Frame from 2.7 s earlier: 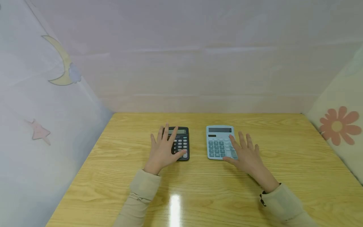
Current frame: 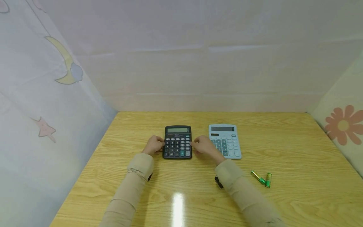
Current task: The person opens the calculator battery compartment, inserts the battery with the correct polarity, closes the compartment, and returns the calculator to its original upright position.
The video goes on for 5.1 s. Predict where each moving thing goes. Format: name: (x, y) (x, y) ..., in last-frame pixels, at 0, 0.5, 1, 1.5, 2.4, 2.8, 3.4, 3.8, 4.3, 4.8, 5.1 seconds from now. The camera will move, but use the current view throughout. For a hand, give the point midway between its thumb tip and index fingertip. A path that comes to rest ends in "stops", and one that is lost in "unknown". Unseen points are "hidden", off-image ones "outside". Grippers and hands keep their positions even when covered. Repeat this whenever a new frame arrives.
left hand: (168, 143) (168, 144) (168, 145) (169, 144) (171, 143) (173, 141) (176, 143) (178, 140) (180, 140) stops
right hand: (195, 143) (194, 144) (194, 147) (194, 148) (192, 146) (190, 145) (189, 145) (188, 143) (184, 143) stops

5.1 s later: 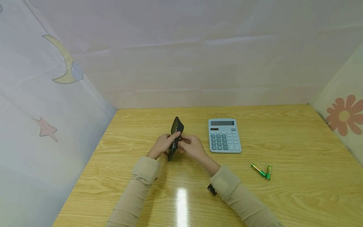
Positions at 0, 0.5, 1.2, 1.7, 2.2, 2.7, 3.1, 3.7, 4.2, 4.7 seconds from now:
right hand: (182, 139) (187, 138) (186, 136) (185, 136) (185, 136) (186, 138) (186, 139) (187, 140) (189, 140) (192, 140)

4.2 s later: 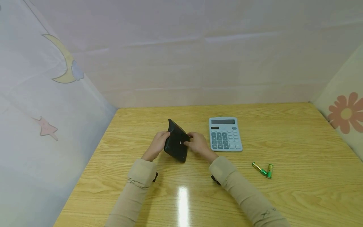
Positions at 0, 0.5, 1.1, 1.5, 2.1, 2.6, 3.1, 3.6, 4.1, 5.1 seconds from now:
left hand: (174, 135) (175, 136) (172, 133) (171, 134) (170, 138) (170, 140) (171, 142) (172, 145) (171, 148) (171, 149)

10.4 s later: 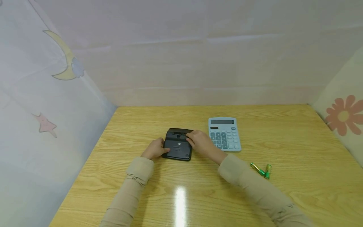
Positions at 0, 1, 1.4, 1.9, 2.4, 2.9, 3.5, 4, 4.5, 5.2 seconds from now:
black battery cover: (189, 137) (195, 147) (196, 152) (204, 167) (204, 168) (204, 170) (206, 172) stops
right hand: (190, 138) (196, 148) (197, 154) (203, 158) (205, 165) (208, 170) (210, 171) (218, 167) (230, 165) (253, 161)

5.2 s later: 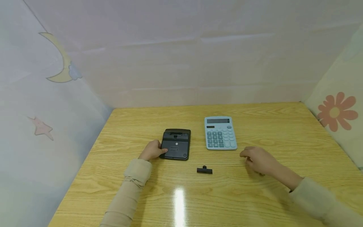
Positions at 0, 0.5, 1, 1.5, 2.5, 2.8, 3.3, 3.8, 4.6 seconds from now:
green and gold battery: hidden hidden (263, 168) (263, 168) (263, 167) (259, 160) (250, 154) (240, 150) (227, 144)
right hand: (248, 159) (259, 161) (269, 162) (269, 166) (270, 169) (267, 163) (259, 157) (249, 151) (233, 146)

